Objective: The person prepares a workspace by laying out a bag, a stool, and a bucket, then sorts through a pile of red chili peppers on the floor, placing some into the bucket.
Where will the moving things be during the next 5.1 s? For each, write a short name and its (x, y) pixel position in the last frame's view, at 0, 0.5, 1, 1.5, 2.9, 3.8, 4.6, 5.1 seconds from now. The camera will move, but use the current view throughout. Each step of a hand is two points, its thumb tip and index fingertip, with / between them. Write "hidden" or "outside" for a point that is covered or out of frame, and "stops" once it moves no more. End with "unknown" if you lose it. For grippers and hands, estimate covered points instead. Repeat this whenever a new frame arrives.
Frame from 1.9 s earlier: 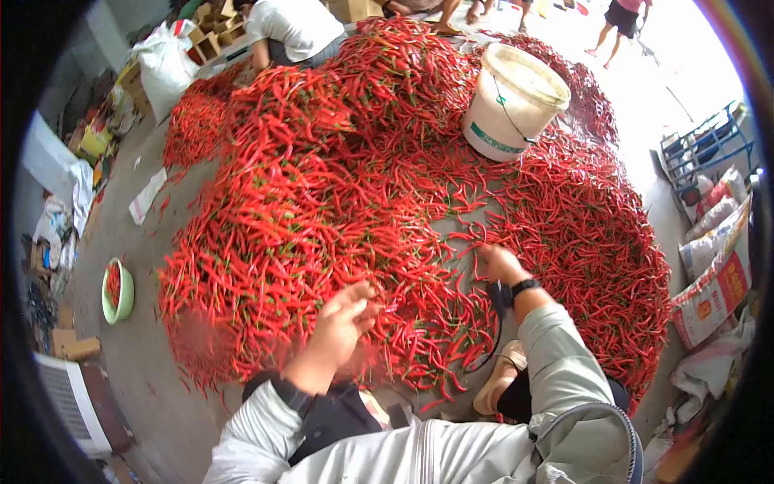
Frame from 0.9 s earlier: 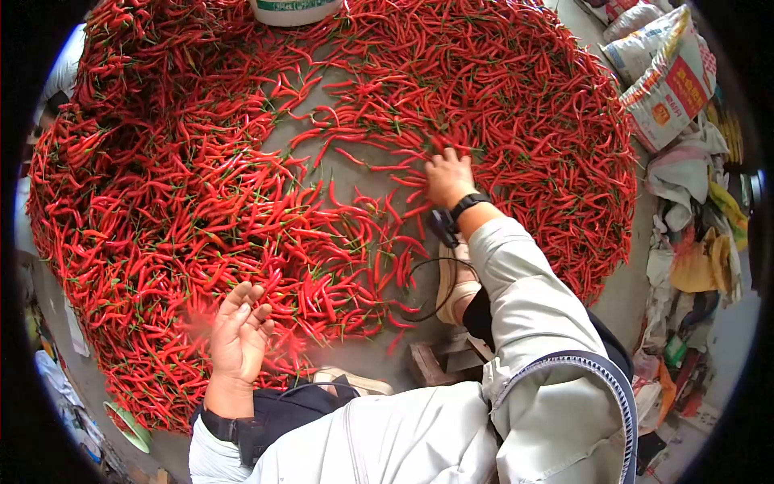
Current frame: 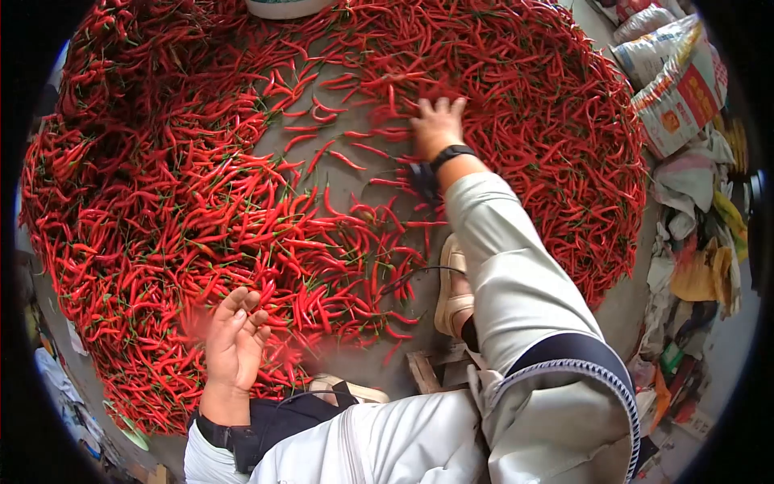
left hand: (241, 314)/(242, 290) (237, 322)/(239, 292) (236, 317)/(237, 290) (224, 300)/(226, 276) (202, 384)/(184, 370) unknown
right hand: (424, 135)/(417, 120) (540, 156)/(537, 143) (456, 181)/(444, 161) (400, 116)/(389, 103) (595, 214)/(589, 196) unknown

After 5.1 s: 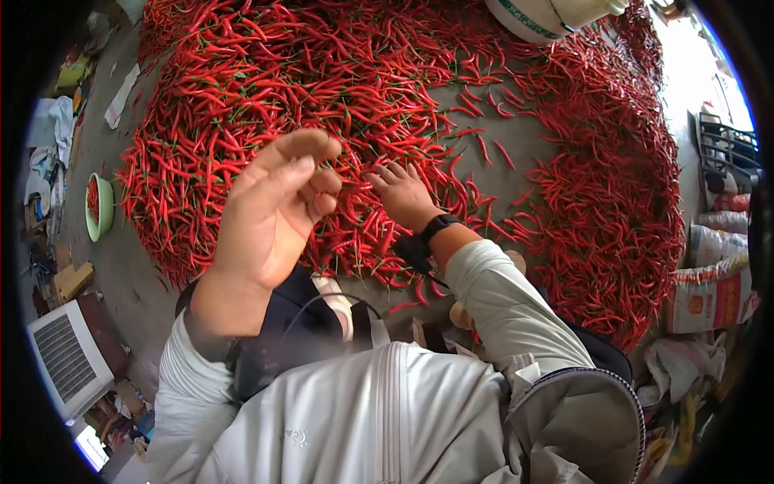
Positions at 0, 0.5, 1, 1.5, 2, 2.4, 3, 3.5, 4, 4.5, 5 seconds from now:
single red chili pepper: hidden hidden hidden (450, 155) (360, 124) (476, 152) hidden hidden hidden hidden hidden
left hand: (301, 162)/(319, 135) (289, 148)/(304, 127) (309, 125)/(321, 109) (329, 130)/(338, 118) (355, 129)/(368, 131) (414, 124)/(417, 110) (383, 155)/(385, 131) (314, 192)/(309, 173) (323, 181)/(318, 163) (347, 196)/(339, 176) (369, 190)/(365, 169)
right hand: (384, 193)/(371, 175) (509, 165)/(504, 153) (446, 167)/(441, 159) (458, 163)/(461, 162) (352, 156)/(350, 152) (463, 172)/(463, 168) (545, 210)/(542, 195) (514, 235)/(512, 212) (607, 261)/(612, 251) (513, 213)/(512, 208) (597, 280)/(598, 270)

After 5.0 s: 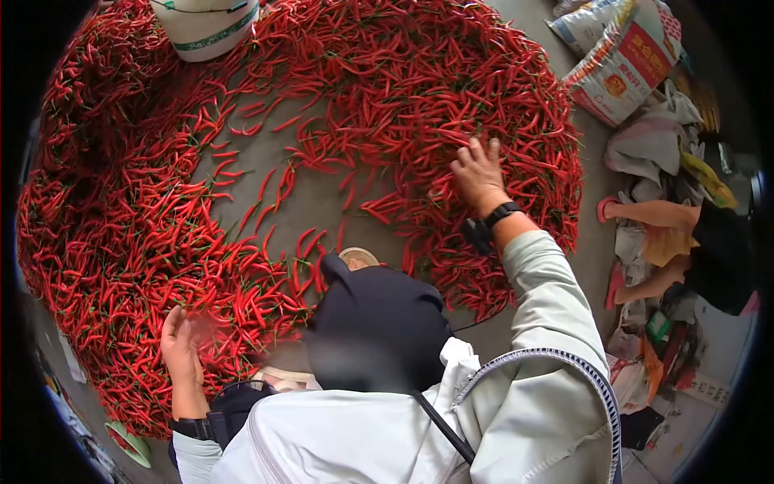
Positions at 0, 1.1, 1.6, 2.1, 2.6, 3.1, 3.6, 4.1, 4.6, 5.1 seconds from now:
white woven sack with printing: hidden hidden hidden outside (240, 303) (326, 124) (213, 106) (49, 122) (46, 135) (101, 229)
left hand: (185, 322)/(177, 306) (187, 208)/(191, 158) (285, 413)/(336, 231) outside/(528, 432) (109, 157)/(182, 78) unknown
right hand: (463, 174)/(457, 163) (490, 195)/(532, 160) unknown

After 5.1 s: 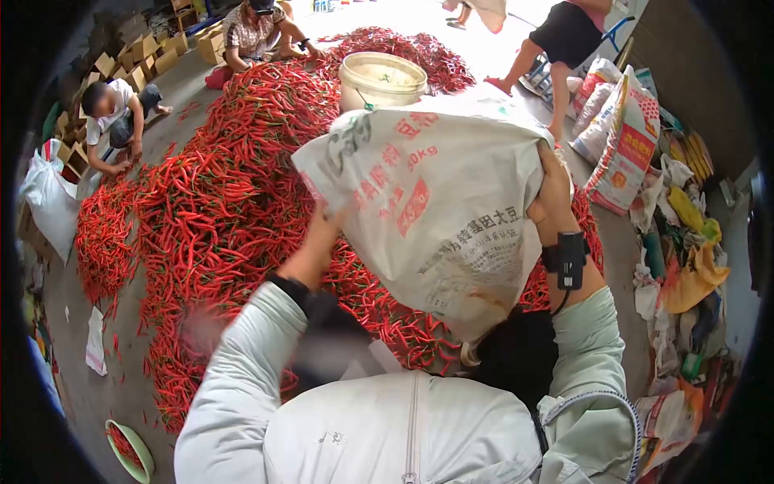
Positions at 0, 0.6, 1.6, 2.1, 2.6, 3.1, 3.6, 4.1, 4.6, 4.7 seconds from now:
white woven sack with printing: (435, 206) (422, 222) (420, 222) (386, 228) (370, 279) (359, 273) (367, 244) (357, 266) (366, 260) (365, 263)
left hand: (344, 209)/(329, 196) (310, 150)/(311, 148) (392, 149)/(391, 123) (269, 209)/(287, 205) (385, 260)/(391, 239) (381, 299)/(380, 292) (374, 289)/(390, 259) (321, 306)/(322, 284) (334, 304)/(335, 272) (326, 300)/(332, 271)
right hand: (539, 141)/(521, 134) (553, 167)/(545, 167) (467, 161)/(465, 158) (427, 273)/(405, 267) (374, 351)/(359, 343) (388, 276)/(383, 271) (352, 208)/(348, 194) (390, 290)/(396, 272) (503, 247)/(498, 239) (576, 273)/(575, 261)

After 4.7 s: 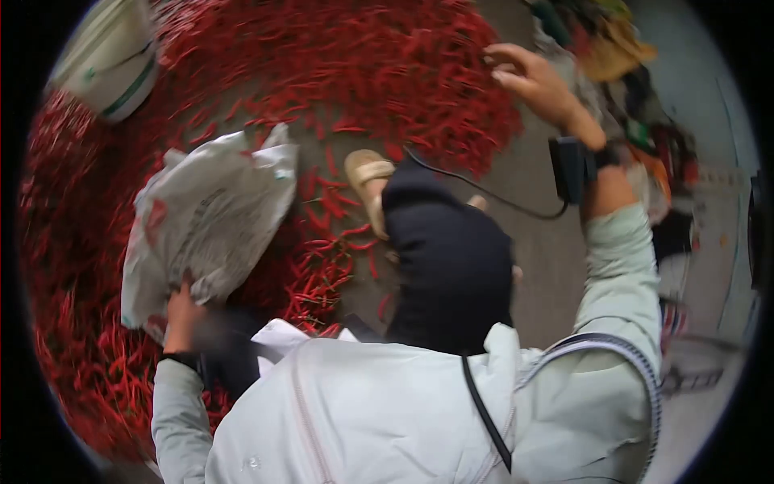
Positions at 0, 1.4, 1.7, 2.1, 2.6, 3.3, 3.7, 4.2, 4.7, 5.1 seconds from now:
white woven sack with printing: (206, 224) (206, 74) (273, 59) (278, 74) (347, 83) (424, 77) (426, 92) (423, 98) (432, 90) (489, 80)
small wooden stool: (479, 206) (550, 249) (539, 263) (535, 267) (531, 267) (531, 267) (531, 267) (534, 264) (566, 212) (575, 207)
left hand: (207, 301)/(185, 268) (111, 182)/(108, 169) (131, 157)/(131, 129) (123, 175)/(125, 145) (244, 127)/(249, 106) (327, 86)/(346, 58) (315, 102)/(331, 75) (304, 129)/(319, 95) (349, 117)/(360, 86) (427, 79)/(446, 52)
right hand: (489, 86)/(478, 64) (549, 239)/(558, 238) (545, 275)/(550, 279) (545, 286)/(547, 291) (562, 274)/(557, 277) (578, 213)/(576, 208) (488, 236)/(485, 225) (536, 244)/(549, 247) (558, 209)/(572, 201) (594, 144)/(621, 139)

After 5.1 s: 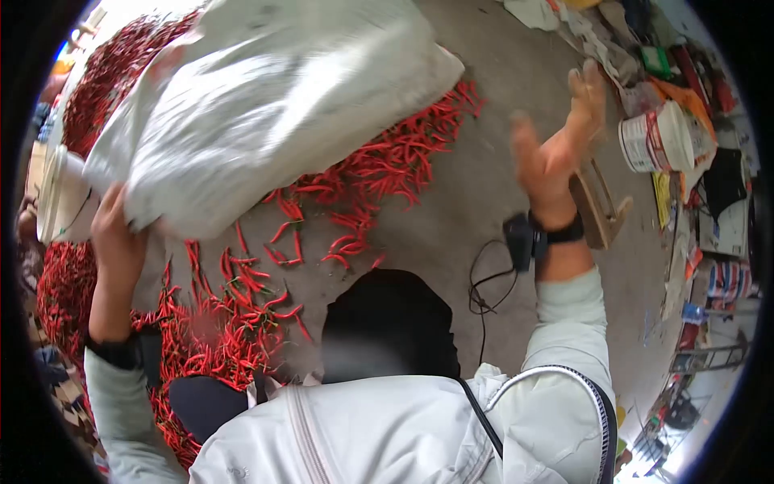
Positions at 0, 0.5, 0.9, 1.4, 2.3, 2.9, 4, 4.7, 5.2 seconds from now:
white woven sack with printing: (272, 109) (271, 281) (474, 344) (369, 300) (422, 353) (416, 325) (404, 316) stops
left hand: (144, 214)/(136, 179) (267, 291)/(283, 257) (146, 348)/(125, 330) (151, 338)/(142, 317) (161, 325)/(164, 308) (174, 314)/(180, 298) (186, 301)/(193, 283) (163, 304)/(168, 289) (168, 289)/(173, 274)
right hand: (512, 111)/(576, 71) (333, 250)/(319, 236) (521, 319)/(510, 305) (393, 304)/(379, 289) (415, 407)/(406, 405) (413, 362)/(405, 355) (476, 393)/(505, 380) (441, 364)/(446, 360) (571, 386)/(564, 384)

